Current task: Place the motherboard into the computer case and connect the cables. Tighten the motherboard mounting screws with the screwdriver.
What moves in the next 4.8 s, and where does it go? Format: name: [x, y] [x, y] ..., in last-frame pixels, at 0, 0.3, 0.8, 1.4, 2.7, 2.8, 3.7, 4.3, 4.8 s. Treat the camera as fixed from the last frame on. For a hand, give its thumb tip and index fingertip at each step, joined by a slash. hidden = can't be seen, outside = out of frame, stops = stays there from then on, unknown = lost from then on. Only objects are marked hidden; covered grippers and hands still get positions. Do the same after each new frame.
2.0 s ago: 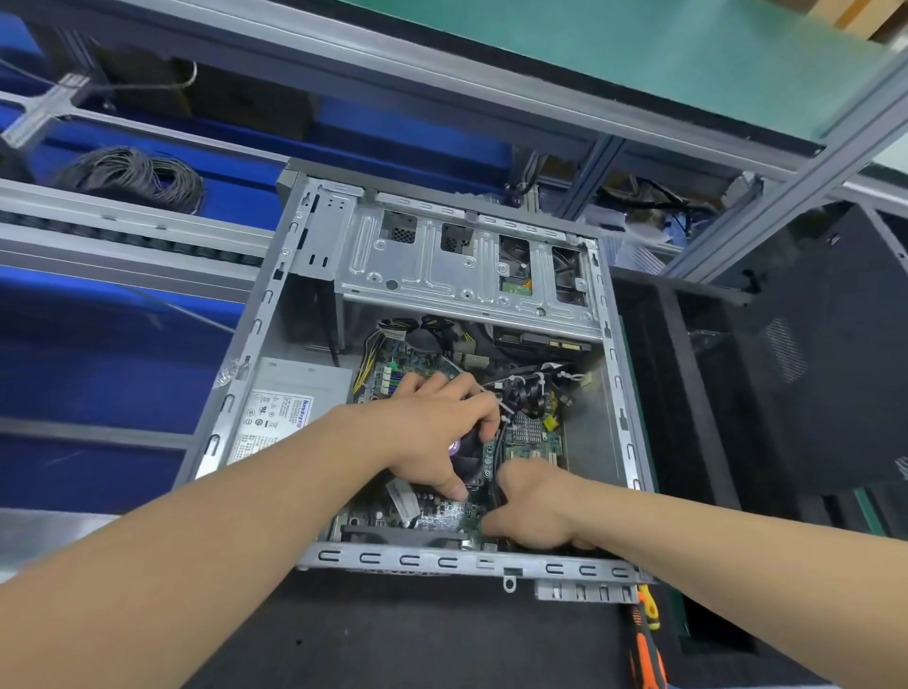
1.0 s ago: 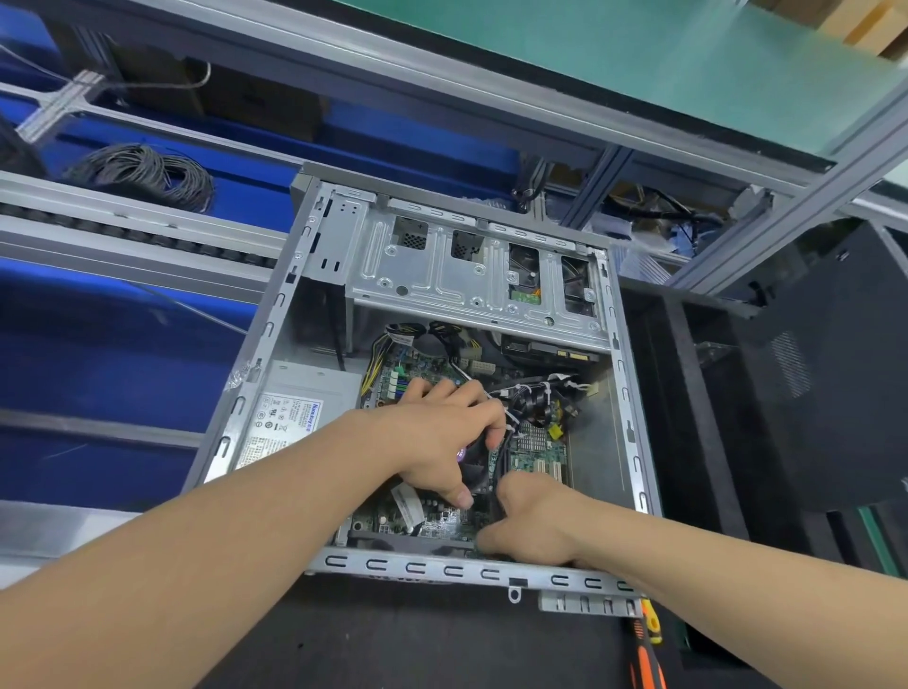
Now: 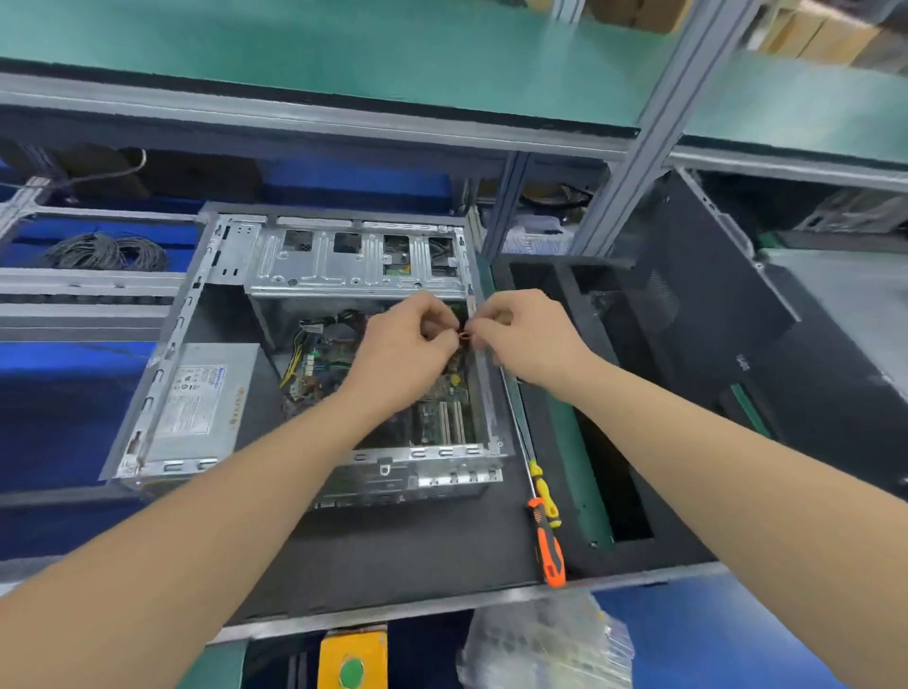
orange and black screwdriver: [548, 543] [548, 543] [531, 538] [582, 495] outside [250, 2] [232, 77] [254, 108] [266, 140]
left hand: [451, 333]/[456, 327] [568, 464]/[575, 492] [513, 550]/[530, 520] [569, 480]/[612, 458] [262, 205]/[271, 212] [264, 213]/[273, 218] [293, 355]/[316, 337] [270, 368]/[298, 339] [270, 374]/[300, 335]
right hand: [474, 322]/[470, 335] [577, 455]/[576, 462] [529, 561]/[554, 551] [594, 503]/[600, 491] outside outside [183, 51]/[231, 78] [217, 89]/[267, 112] [233, 126]/[272, 141]

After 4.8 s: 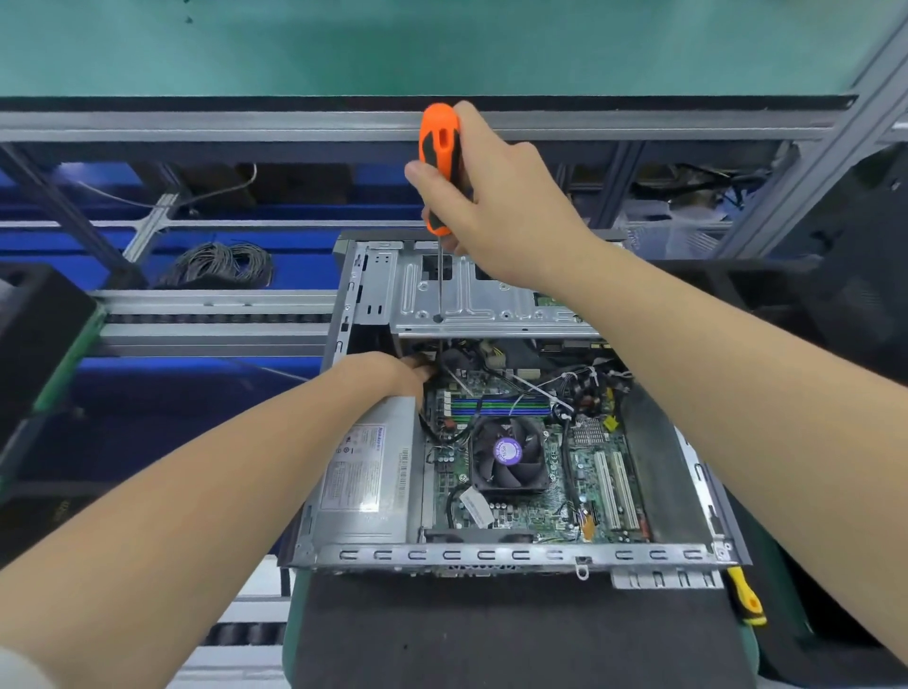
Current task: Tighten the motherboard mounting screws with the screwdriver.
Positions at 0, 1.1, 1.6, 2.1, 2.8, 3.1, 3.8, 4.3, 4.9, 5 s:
orange and black screwdriver: [440, 169] [424, 170] [424, 201] [415, 166] [430, 164] [430, 170] [427, 171] [426, 187] [433, 176] [433, 174]
left hand: [402, 408]/[427, 362] [441, 252]/[420, 227] [442, 242]/[450, 245] [440, 212]/[460, 223] [457, 214]/[464, 238] [453, 221]/[458, 231] [452, 217]/[464, 231] [446, 224]/[460, 240] [435, 223]/[457, 212] [435, 223]/[459, 216]
right hand: [416, 161]/[451, 171] [426, 202]/[422, 187] [385, 155]/[424, 136] [398, 198]/[407, 186] [416, 205]/[426, 182] [349, 143]/[444, 154] [405, 201]/[420, 181] [358, 120]/[412, 138] [446, 199]/[420, 196] [436, 198]/[421, 196]

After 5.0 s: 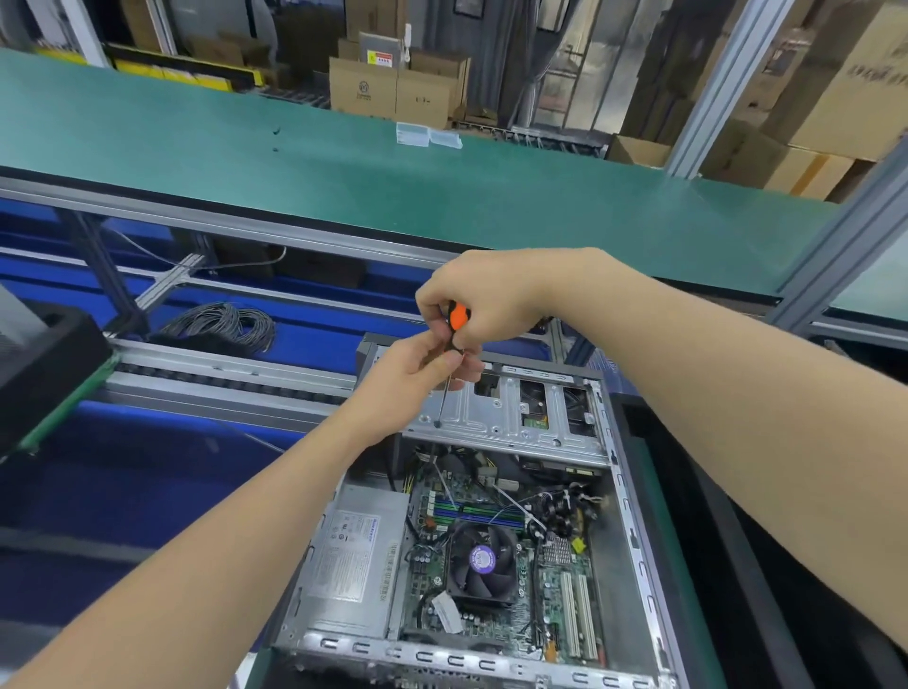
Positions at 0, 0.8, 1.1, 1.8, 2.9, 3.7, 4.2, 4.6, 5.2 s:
orange and black screwdriver: [457, 320] [458, 321] [453, 313] [452, 332] [447, 328] [445, 335] [444, 314] [458, 306] [492, 237]
left hand: [452, 352]/[471, 349] [460, 348]/[481, 351] [457, 349]/[476, 362] [457, 353]/[475, 362] [452, 358]/[468, 366] [458, 359]/[471, 368] [439, 373]/[458, 371] [406, 401]/[411, 407] [414, 473]/[406, 471]
right hand: [458, 340]/[447, 337] [472, 336]/[451, 332] [421, 340]/[441, 323] [467, 330]/[450, 345] [447, 337]/[441, 341] [458, 326]/[438, 345] [434, 335]/[438, 314] [434, 330]/[454, 349] [469, 273]/[476, 302]

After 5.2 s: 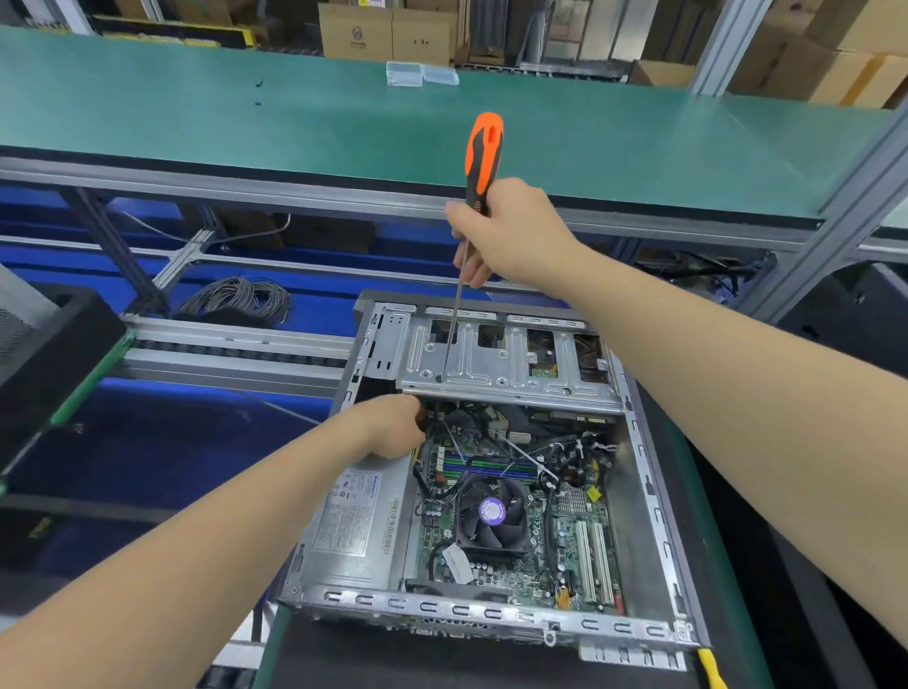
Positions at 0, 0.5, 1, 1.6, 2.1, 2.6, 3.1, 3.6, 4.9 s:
orange and black screwdriver: [481, 166] [481, 154] [541, 125] [469, 265] [452, 286] [449, 306] [441, 303] [443, 301] [451, 309]
left hand: [419, 429]/[412, 428] [437, 420]/[442, 443] [432, 393]/[434, 412] [442, 375]/[449, 378] [445, 385]/[448, 385] [443, 398]/[450, 392] [441, 395]/[450, 407] [440, 393]/[446, 406] [444, 395]/[460, 400]
right hand: [457, 210]/[469, 243] [462, 204]/[465, 233] [504, 176]/[507, 212] [438, 298]/[459, 331] [424, 319]/[447, 345] [424, 359]/[433, 373] [415, 357]/[430, 368] [415, 352]/[430, 370] [428, 368]/[428, 366]

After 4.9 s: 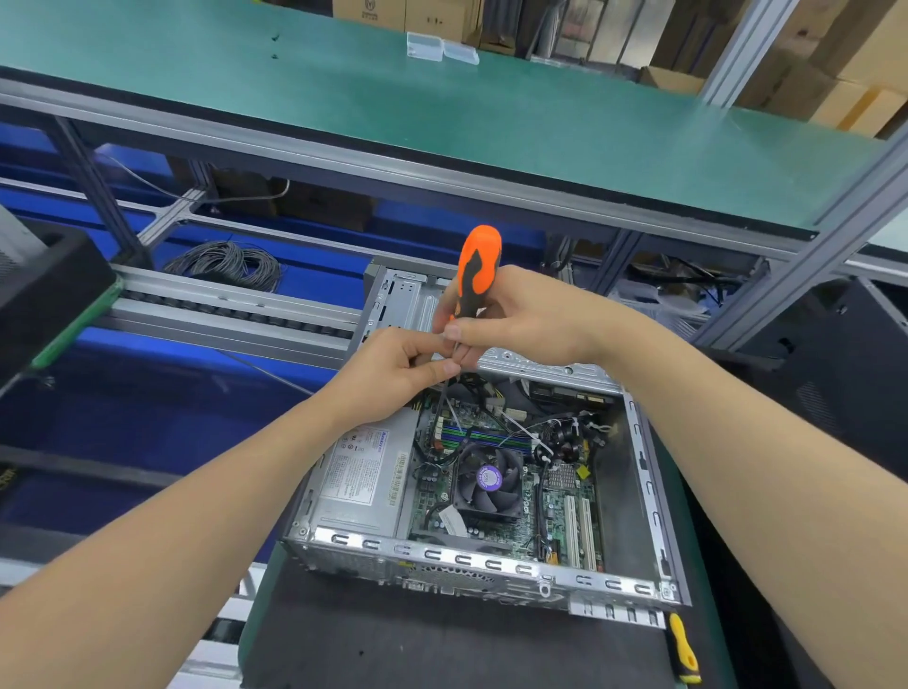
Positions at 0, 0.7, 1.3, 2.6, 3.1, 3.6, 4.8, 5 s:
orange and black screwdriver: [475, 274] [466, 275] [471, 277] [479, 282] [464, 279] [468, 297] [464, 270] [457, 288]
left hand: [458, 360]/[475, 364] [464, 366]/[447, 369] [464, 367]/[448, 369] [481, 324]/[496, 323] [477, 322]/[482, 320] [492, 315]/[486, 325] [493, 314]/[475, 328] [489, 321]/[485, 325]
right hand: [450, 328]/[448, 327] [440, 264]/[471, 263] [447, 261]/[477, 266] [486, 304]/[467, 291] [447, 285]/[467, 275] [415, 263]/[473, 257] [437, 280]/[460, 277] [484, 288]/[443, 312]

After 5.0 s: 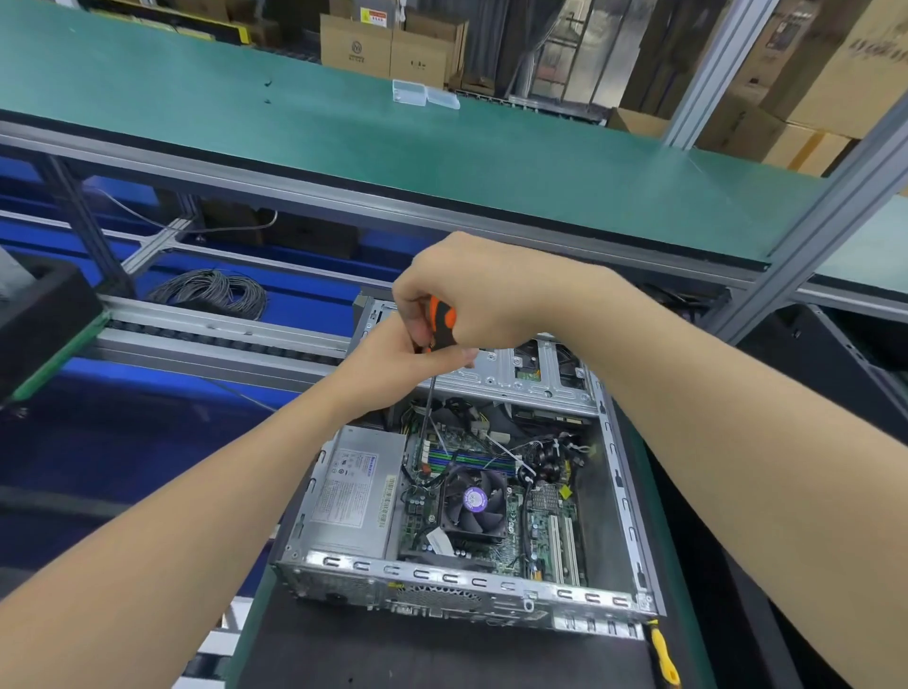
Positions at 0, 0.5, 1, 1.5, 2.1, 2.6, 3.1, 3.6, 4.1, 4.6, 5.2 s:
orange and black screwdriver: [441, 320] [443, 338] [455, 323] [460, 309] [450, 340] [449, 327] [442, 307] [445, 309] [448, 282] [486, 243] [467, 271]
left hand: [472, 349]/[468, 353] [487, 349]/[480, 367] [484, 351]/[481, 370] [489, 349]/[483, 361] [494, 344]/[482, 370] [477, 357]/[473, 364] [483, 343]/[482, 347] [480, 344]/[478, 360] [411, 385]/[432, 381] [410, 398]/[427, 400] [431, 387]/[433, 386]
right hand: [466, 320]/[429, 342] [411, 291]/[472, 308] [472, 332]/[442, 342] [441, 326]/[469, 325] [392, 301]/[473, 312] [472, 333]/[445, 356] [423, 312]/[451, 315] [420, 311]/[456, 301] [424, 321]/[435, 329] [452, 279]/[461, 312] [434, 304]/[446, 333]

